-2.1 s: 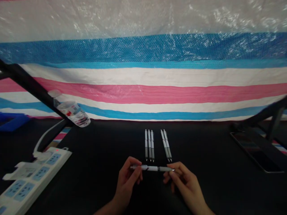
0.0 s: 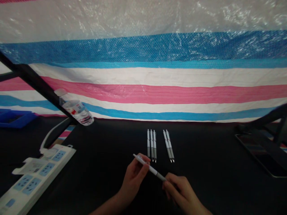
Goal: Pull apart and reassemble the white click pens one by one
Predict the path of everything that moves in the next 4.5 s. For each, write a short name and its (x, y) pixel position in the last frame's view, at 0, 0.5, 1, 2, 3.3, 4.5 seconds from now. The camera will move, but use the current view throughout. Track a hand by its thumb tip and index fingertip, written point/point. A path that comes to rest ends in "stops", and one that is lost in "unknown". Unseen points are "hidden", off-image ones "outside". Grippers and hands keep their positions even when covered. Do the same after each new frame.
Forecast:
white click pen with grey grip: (152, 169) (149, 171) (148, 169) (145, 147) stops
white click pen with grey grip: (167, 146) (167, 146) (167, 146) (167, 146) (174, 170) (159, 178)
left hand: (148, 164)/(149, 162) (149, 160)/(145, 149) (148, 158)/(142, 146) (147, 141)/(145, 129) (146, 171)/(149, 164) (145, 174)/(141, 178)
right hand: (163, 181)/(166, 197) (162, 180)/(156, 182) (162, 180)/(156, 183) (163, 180)/(157, 182) (181, 181)/(179, 181) (174, 180)/(168, 185)

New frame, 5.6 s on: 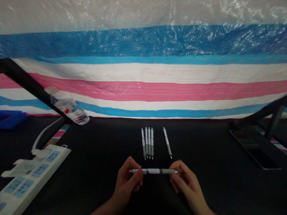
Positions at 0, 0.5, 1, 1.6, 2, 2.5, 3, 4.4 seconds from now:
white click pen with grey grip: (154, 171) (153, 169) (152, 165) (153, 173) (151, 171) (151, 170) (148, 168) (142, 167)
left hand: (141, 168)/(138, 172) (138, 165)/(136, 171) (134, 160)/(131, 168) (142, 167)/(139, 171) (140, 164)/(138, 169) (140, 164)/(138, 169) (145, 164)/(143, 163) (142, 156)/(135, 146)
right hand: (172, 171)/(170, 176) (173, 170)/(172, 170) (182, 168)/(180, 167) (169, 174)/(167, 187) (168, 174)/(166, 184) (167, 175)/(166, 184) (161, 178)/(161, 191) (161, 176)/(155, 178)

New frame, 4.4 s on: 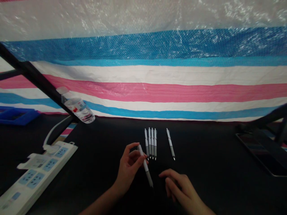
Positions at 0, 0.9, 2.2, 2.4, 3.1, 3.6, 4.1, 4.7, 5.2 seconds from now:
white click pen with grey grip: (146, 166) (145, 144) stops
white click pen with grey grip: (171, 144) (171, 144) (158, 177) (158, 178) (156, 176) (156, 172) (157, 171) (154, 165) (153, 163)
left hand: (145, 155)/(139, 145) (143, 149)/(141, 137) (147, 173)/(146, 175) (148, 175)/(146, 179) (146, 173)/(144, 174) (144, 171)/(142, 173) (143, 170)/(142, 171) (136, 162)/(135, 164) (133, 158)/(131, 161)
right hand: (164, 176)/(158, 179) (172, 167)/(167, 157) (167, 174)/(164, 185) (168, 176)/(164, 185) (169, 177)/(164, 183) (172, 172)/(171, 181) (173, 170)/(172, 184) (178, 169)/(176, 175) (180, 168)/(179, 172)

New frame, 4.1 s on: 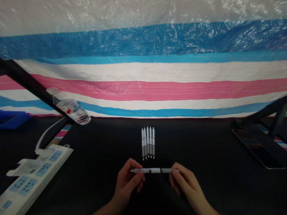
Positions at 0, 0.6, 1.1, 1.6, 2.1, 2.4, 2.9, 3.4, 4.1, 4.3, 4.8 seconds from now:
white click pen with grey grip: (155, 171) (152, 165) (151, 163) (151, 172) (150, 173) (150, 171) (150, 172) (146, 166) (143, 169) stops
left hand: (141, 170)/(140, 171) (134, 163)/(133, 165) (130, 159)/(129, 162) (144, 169)/(141, 172) (142, 168)/(139, 171) (142, 168)/(140, 171) (144, 169)/(141, 171) (142, 163)/(143, 163) (141, 159)/(135, 146) (142, 160)/(135, 149) (140, 157)/(134, 146)
right hand: (172, 169)/(171, 182) (176, 167)/(174, 173) (179, 166)/(177, 170) (167, 172)/(167, 186) (169, 173)/(165, 182) (168, 173)/(165, 182) (167, 175)/(170, 192) (164, 176)/(159, 188) (163, 177)/(156, 178) stops

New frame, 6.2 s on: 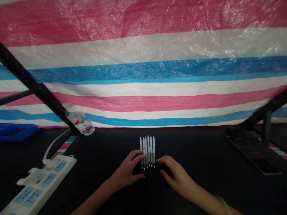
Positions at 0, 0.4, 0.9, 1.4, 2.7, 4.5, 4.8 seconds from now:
white click pen with grey grip: (146, 152) (152, 150) (155, 149) (157, 147) stops
white click pen with grey grip: (144, 153) (150, 150) (153, 149) stops
white click pen with grey grip: (142, 153) (148, 151) (150, 149) stops
white click pen with grey grip: (149, 151) (154, 150) (157, 148) (160, 147) stops
white click pen with grey grip: (152, 151) (157, 150) (160, 148) stops
white click pen with grey grip: (154, 152) (160, 150) (163, 148) stops
left hand: (143, 177)/(147, 157) (151, 168)/(156, 157) (156, 166)/(160, 153) (159, 163)/(162, 153) unknown
right hand: (163, 171)/(155, 164) (165, 164)/(158, 158) (167, 159)/(163, 157) (168, 159)/(164, 157) (169, 156)/(165, 153) stops

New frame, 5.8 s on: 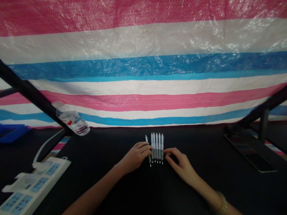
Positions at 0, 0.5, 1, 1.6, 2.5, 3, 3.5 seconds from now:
white click pen with grey grip: (148, 151) (150, 152) (148, 153) (152, 165) (149, 167) (149, 169) (149, 169)
right hand: (167, 156)/(163, 153) (168, 156)/(164, 151) (166, 158)/(163, 157) (154, 178)/(153, 191) (154, 179)/(151, 186) (152, 183)/(150, 188) (153, 186)/(151, 191)

